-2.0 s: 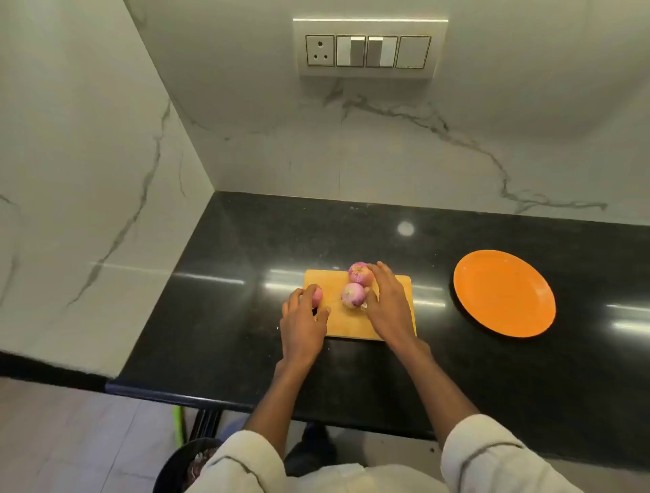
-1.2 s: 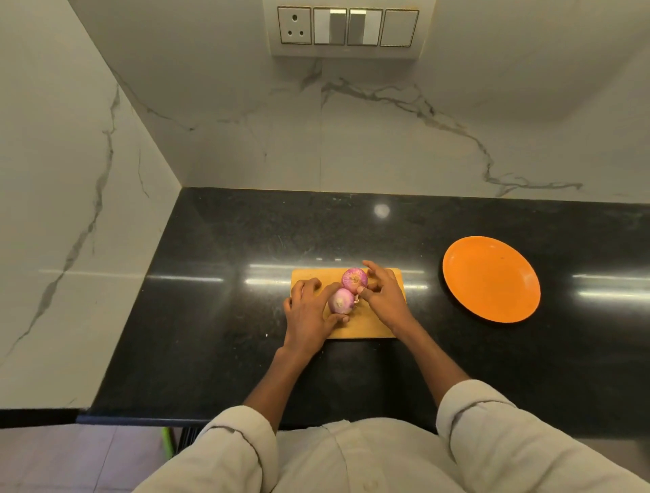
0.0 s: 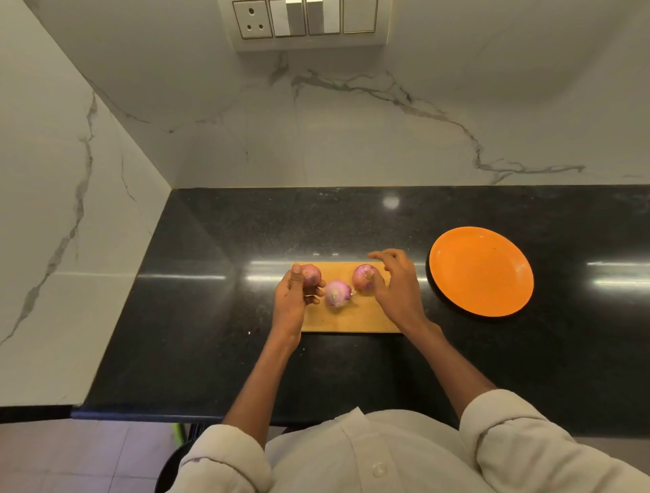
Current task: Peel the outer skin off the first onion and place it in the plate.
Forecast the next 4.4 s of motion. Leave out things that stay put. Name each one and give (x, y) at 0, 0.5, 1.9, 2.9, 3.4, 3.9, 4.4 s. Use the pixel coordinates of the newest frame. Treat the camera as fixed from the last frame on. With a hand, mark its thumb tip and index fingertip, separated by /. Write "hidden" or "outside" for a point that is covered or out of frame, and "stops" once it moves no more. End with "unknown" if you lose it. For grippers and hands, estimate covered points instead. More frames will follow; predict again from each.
small dark red onion: (310, 276) (362, 280) (365, 282) (368, 279) (360, 271) (365, 270) (363, 260)
left hand: (300, 266)/(315, 275) (360, 274)/(359, 274) (365, 284)/(363, 273) (358, 273)/(360, 269) (355, 270)/(352, 261) (362, 273)/(359, 265) (358, 262)/(356, 254)
right hand: (376, 275)/(371, 256) (363, 287)/(364, 268) (373, 280)/(369, 274) (368, 279)/(363, 267) (364, 266)/(366, 262) (365, 269)/(371, 265) (361, 271)/(360, 252)

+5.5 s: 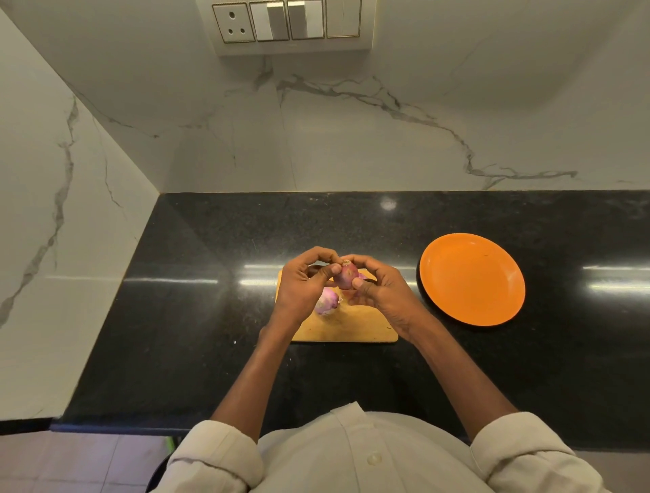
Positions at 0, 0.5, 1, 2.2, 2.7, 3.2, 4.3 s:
small dark red onion: (346, 274) (346, 274) (351, 271) (354, 262) stops
left hand: (333, 267)/(339, 263) (325, 270)/(340, 262) (328, 269)/(343, 257) (343, 255)/(340, 257) (336, 259)/(339, 257) (347, 267)/(346, 261) (342, 264)/(342, 260)
right hand: (350, 281)/(342, 261) (352, 280)/(343, 261) (355, 270)/(347, 257) (349, 272)/(353, 250) (356, 273)/(358, 250) (357, 275)/(353, 252) (354, 276)/(350, 250)

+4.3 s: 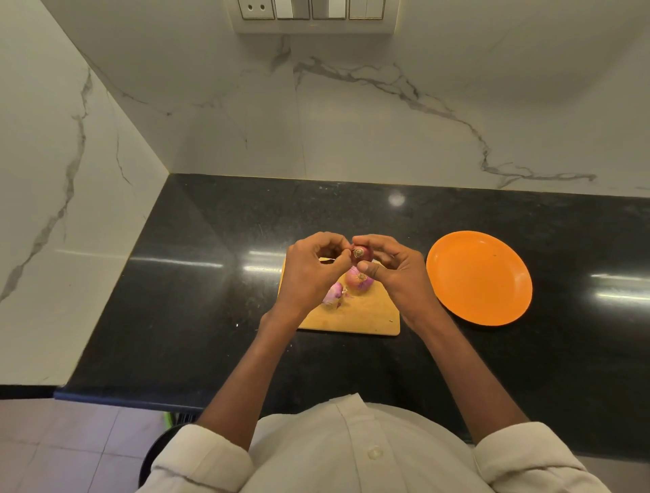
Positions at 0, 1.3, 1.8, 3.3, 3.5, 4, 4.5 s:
small dark red onion: (361, 255) (360, 255) (360, 265) (353, 260) (351, 261) (354, 261) (353, 274)
left hand: (349, 253)/(350, 250) (338, 254)/(339, 248) (349, 266)/(348, 260) (335, 252)/(344, 254) (334, 252)/(346, 258) (345, 255)/(345, 254) (330, 287)/(331, 271)
right hand: (361, 266)/(358, 240) (361, 262)/(363, 241) (361, 273)/(362, 251) (359, 266)/(355, 247) (361, 263)/(353, 247) (363, 262)/(355, 246) (363, 273)/(352, 260)

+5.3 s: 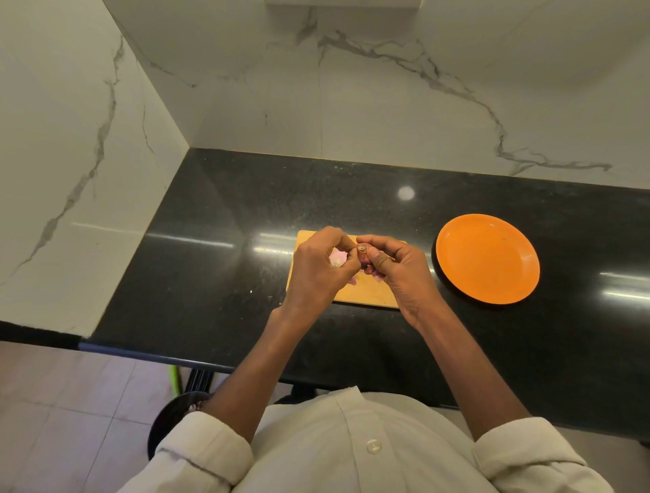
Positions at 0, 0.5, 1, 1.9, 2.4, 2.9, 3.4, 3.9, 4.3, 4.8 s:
small dark red onion: (366, 255) (366, 254) (359, 249) (363, 247) (356, 258) (352, 257) (349, 256) (352, 253) (356, 260) (362, 251)
left hand: (353, 252)/(349, 252) (348, 243)/(352, 244) (346, 241)/(351, 243) (341, 238)/(345, 238) (339, 251)/(342, 249) (328, 260)/(332, 259) (348, 257)/(350, 242) (337, 254)/(338, 246) (344, 251)/(344, 242) (353, 248)/(350, 246)
right hand: (369, 252)/(361, 241) (374, 249)/(364, 239) (363, 248)/(355, 234) (368, 246)/(363, 231) (365, 251)/(357, 242) (356, 261)/(356, 244) (357, 264)/(356, 241) (353, 261)/(356, 238) (350, 265)/(355, 248) (345, 268)/(360, 241)

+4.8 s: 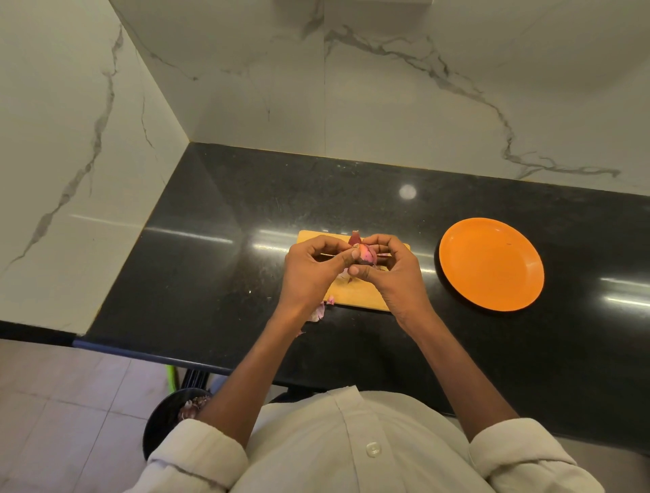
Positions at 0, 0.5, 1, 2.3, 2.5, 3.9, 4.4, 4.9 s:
small dark red onion: (365, 255) (366, 251) (367, 245) (365, 242) (365, 242) (362, 243) (360, 244) (358, 250)
left hand: (356, 252)/(352, 250) (367, 248)/(358, 251) (353, 247)/(354, 240) (360, 241)/(359, 238) (363, 238)/(359, 240) (350, 243)/(349, 243) (341, 252)/(339, 247) (347, 245)/(346, 242)
right hand: (347, 272)/(363, 245) (350, 266)/(371, 244) (353, 263)/(369, 233) (361, 258)/(361, 227) (363, 250)/(361, 225) (355, 260)/(359, 229) (361, 253)/(364, 233) (356, 262)/(359, 237)

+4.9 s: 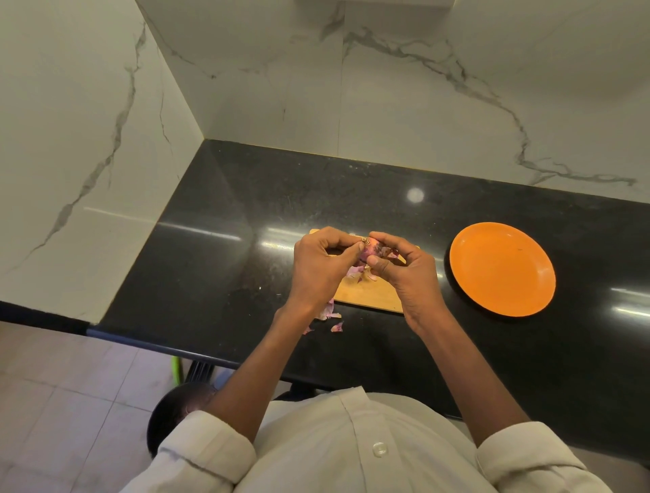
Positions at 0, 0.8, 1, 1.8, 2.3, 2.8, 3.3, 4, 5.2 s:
small dark red onion: (371, 250) (368, 251) (369, 248) (370, 256) (370, 259) (372, 256) (372, 253) (369, 251) (375, 264)
left hand: (361, 245)/(360, 242) (356, 245)/(355, 244) (346, 246)/(346, 245) (359, 248)/(358, 240) (359, 252)/(357, 253) (358, 251)/(358, 245) (359, 245)/(359, 243) (346, 243)/(346, 243) (343, 274)/(331, 254)
right hand: (368, 261)/(372, 237) (367, 261)/(369, 239) (374, 258)/(370, 240) (372, 259)/(372, 243) (370, 265)/(370, 246) (372, 263)/(373, 244) (375, 256)/(372, 240) (377, 257)/(373, 240) (379, 261)/(382, 250)

